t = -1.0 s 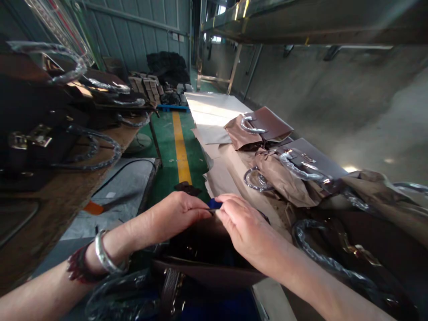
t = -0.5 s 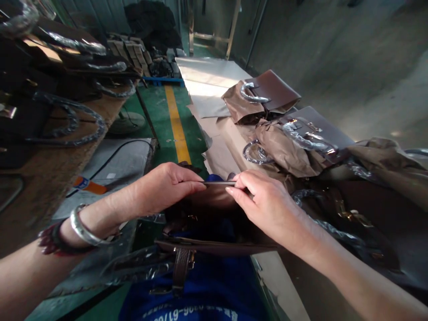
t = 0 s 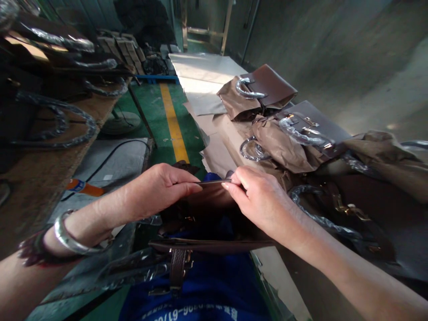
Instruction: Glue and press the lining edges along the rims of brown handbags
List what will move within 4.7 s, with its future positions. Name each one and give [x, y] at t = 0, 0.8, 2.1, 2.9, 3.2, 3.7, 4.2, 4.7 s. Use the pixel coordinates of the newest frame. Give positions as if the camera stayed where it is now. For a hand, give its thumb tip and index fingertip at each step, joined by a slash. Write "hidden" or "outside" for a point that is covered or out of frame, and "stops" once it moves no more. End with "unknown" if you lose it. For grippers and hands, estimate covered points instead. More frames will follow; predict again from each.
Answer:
brown handbag with plastic-wrapped handles: [206, 225] [217, 223] [218, 224] [215, 220] [222, 211] [217, 232] [199, 255] [200, 247]
left hand: [201, 190]/[203, 196] [224, 188]/[222, 202] [227, 197]/[221, 210] unknown
right hand: [227, 184]/[233, 190] [238, 185]/[238, 191] [243, 185]/[252, 187] [239, 180]/[244, 189] [251, 177]/[246, 182] [276, 211]/[268, 219] [258, 229]/[258, 225] [229, 208]/[239, 215]

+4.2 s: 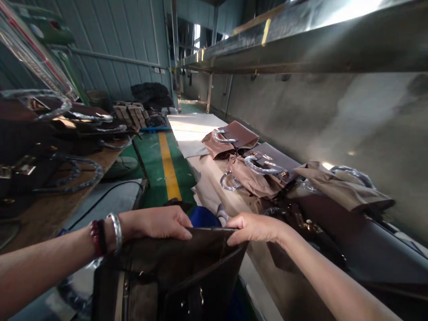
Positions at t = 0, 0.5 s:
left hand: [189, 243]/[190, 256] [192, 235]/[195, 246]
right hand: [227, 248]/[229, 246] [204, 232]/[213, 238]

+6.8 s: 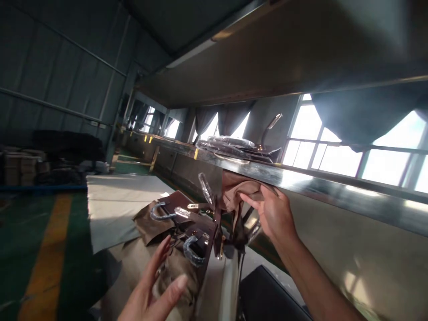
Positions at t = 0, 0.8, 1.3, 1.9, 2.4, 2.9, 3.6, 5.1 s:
brown handbag with tan lining: [231, 218] hidden hidden hidden outside outside hidden hidden
right hand: [257, 183]/[255, 180] [128, 190]/[105, 192] [106, 243]/[81, 263] unknown

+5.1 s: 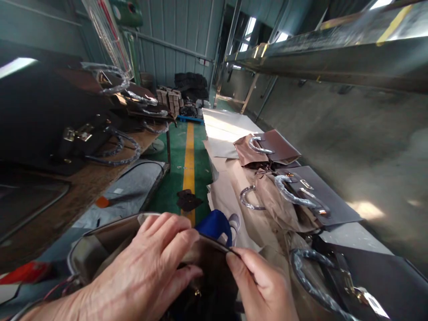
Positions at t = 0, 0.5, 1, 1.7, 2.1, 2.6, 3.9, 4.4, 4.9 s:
brown handbag with tan lining: [167, 272] [157, 267] [158, 270] [172, 266] [172, 263] [178, 261] [182, 257] [179, 261] [185, 255]
left hand: [188, 256]/[198, 245] [186, 278]/[188, 279] [209, 278]/[200, 281] [200, 244]/[205, 255] [202, 238]/[206, 256] [206, 233]/[205, 250] [198, 223]/[192, 226] [199, 225]/[190, 227] [188, 217]/[177, 222]

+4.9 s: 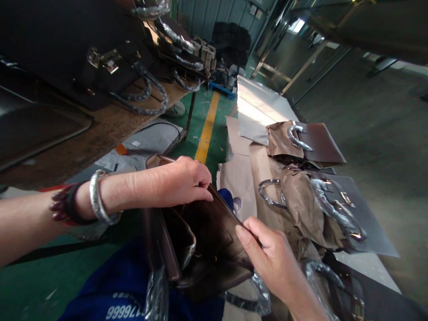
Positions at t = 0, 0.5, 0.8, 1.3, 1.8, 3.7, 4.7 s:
brown handbag with tan lining: [201, 232] [199, 234] [199, 234] [195, 233] [195, 233] [197, 231] [194, 238]
right hand: [238, 229]/[251, 248] [238, 229]/[251, 248] [239, 229]/[250, 249] [239, 229]/[248, 244] [238, 229]/[250, 239] [236, 216]/[241, 231] [237, 219]/[242, 238]

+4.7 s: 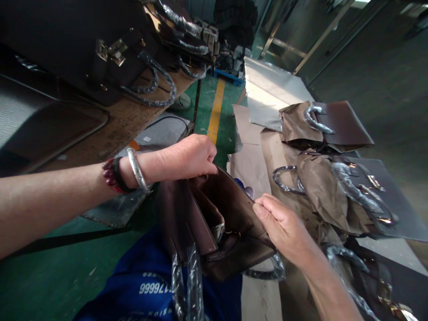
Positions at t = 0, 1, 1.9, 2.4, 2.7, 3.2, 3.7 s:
left hand: [215, 170]/[203, 170] [215, 171]/[204, 170] [216, 171]/[205, 174] [215, 176]/[204, 175] [202, 176]/[193, 169] [200, 166]/[190, 169] [200, 167]/[193, 169]
right hand: [255, 204]/[262, 222] [257, 201]/[247, 189] [259, 213]/[250, 188] [223, 182]/[224, 195] [224, 183]/[230, 199] [220, 186]/[231, 202] [218, 188]/[221, 189]

